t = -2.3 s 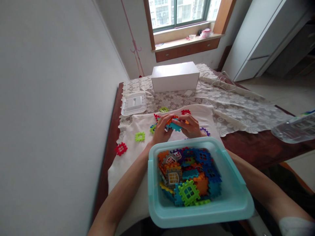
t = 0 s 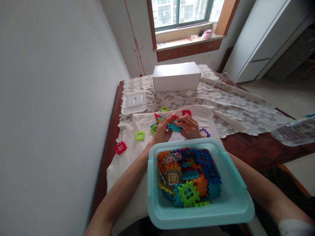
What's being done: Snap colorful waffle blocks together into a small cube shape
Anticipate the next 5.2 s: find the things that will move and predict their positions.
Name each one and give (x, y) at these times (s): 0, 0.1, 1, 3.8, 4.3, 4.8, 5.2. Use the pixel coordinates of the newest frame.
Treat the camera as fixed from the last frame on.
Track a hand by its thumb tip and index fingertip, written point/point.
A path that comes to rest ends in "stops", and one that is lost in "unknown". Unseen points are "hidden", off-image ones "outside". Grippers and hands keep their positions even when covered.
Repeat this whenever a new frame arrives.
partly built orange, red and blue waffle block cube: (171, 122) (171, 122) (166, 115) (163, 120) stops
light blue waffle block: (175, 127) (175, 127) hidden hidden (174, 119) stops
left hand: (173, 127)/(176, 115) (173, 127)/(176, 114) (172, 121)/(164, 113) (160, 114)/(163, 113) (160, 112)/(165, 117) (163, 113)/(168, 117) (160, 113)/(168, 116)
right hand: (176, 124)/(173, 126) (176, 124)/(173, 126) (170, 128)/(171, 117) unknown

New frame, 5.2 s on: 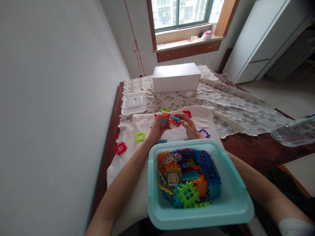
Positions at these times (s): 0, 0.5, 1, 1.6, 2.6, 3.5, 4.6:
light blue waffle block: (176, 119) (172, 121) (174, 122) (173, 122) (173, 124) (174, 128) (172, 127)
left hand: (160, 114)/(168, 116) (173, 124)/(166, 115) (174, 127)/(167, 117) (175, 129)/(166, 118) (174, 129)/(167, 121) (173, 132)/(168, 123) (173, 132)/(168, 124)
right hand: (181, 121)/(173, 117) (173, 128)/(168, 118) (175, 127)/(171, 119) (174, 127)/(171, 118) (173, 130)/(168, 125) (174, 133)/(172, 127) (173, 132)/(172, 128)

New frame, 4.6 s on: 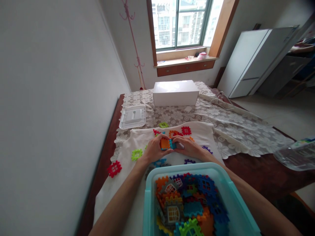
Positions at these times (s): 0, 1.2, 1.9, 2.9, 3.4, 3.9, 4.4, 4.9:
light blue waffle block: (173, 144) (173, 145) (174, 145) (175, 142) (179, 142) stops
right hand: (173, 150)/(172, 146) (173, 150)/(170, 144) (173, 150)/(169, 145) (175, 148)/(172, 144) (177, 137)/(176, 138) (175, 139)/(173, 140) (174, 139)/(174, 139) (174, 139)/(172, 137)

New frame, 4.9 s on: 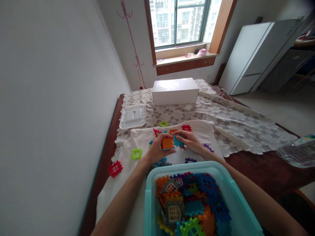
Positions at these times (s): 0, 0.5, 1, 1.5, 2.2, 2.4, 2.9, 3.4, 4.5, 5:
right hand: (175, 138)/(173, 136) (174, 139)/(173, 137) (176, 138)/(176, 137) (177, 138)/(175, 130) (176, 141)/(175, 137) stops

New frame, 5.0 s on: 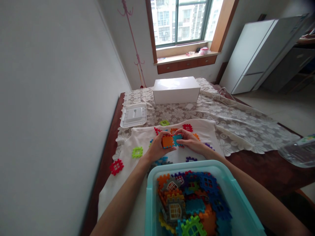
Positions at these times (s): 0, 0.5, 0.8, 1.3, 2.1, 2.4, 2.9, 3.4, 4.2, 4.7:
light blue waffle block: (178, 140) (178, 140) (178, 140) (178, 140) (178, 141) (178, 140) (179, 140) (178, 140) (178, 140) (181, 132)
right hand: (176, 142)/(175, 136) (176, 143)/(174, 136) (176, 142)/(176, 136) (175, 143)/(176, 137) (175, 143)/(176, 138) (175, 143)/(176, 138) (176, 143)/(176, 137) (176, 143)/(176, 137) (176, 142)/(177, 136) (180, 135)/(180, 128)

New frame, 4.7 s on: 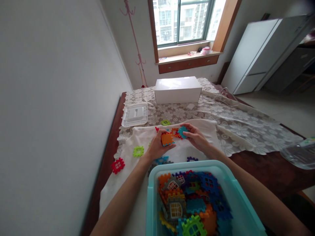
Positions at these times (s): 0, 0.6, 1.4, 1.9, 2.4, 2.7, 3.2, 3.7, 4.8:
partly built orange, red and blue waffle block cube: (167, 138) (169, 142) (170, 141) (170, 140) (165, 137) (167, 138) (163, 133) (168, 131) (170, 136)
light blue waffle block: (183, 132) (179, 141) (179, 140) (180, 138) (185, 133) (181, 137) (178, 140) (178, 139) (179, 137)
left hand: (176, 145)/(167, 135) (177, 148)/(171, 137) (176, 149)/(170, 137) (176, 148)/(170, 136) (174, 143)/(166, 133) (175, 144)/(166, 132) (170, 138)/(164, 129) (168, 137)/(167, 126) (167, 135)/(170, 130)
right hand: (181, 134)/(181, 128) (178, 140)/(177, 136) (177, 139)/(178, 137) (177, 136)/(179, 134) (182, 130)/(181, 128) (179, 134)/(179, 131) (177, 139)/(177, 134) (177, 137)/(177, 134) (180, 135)/(179, 130)

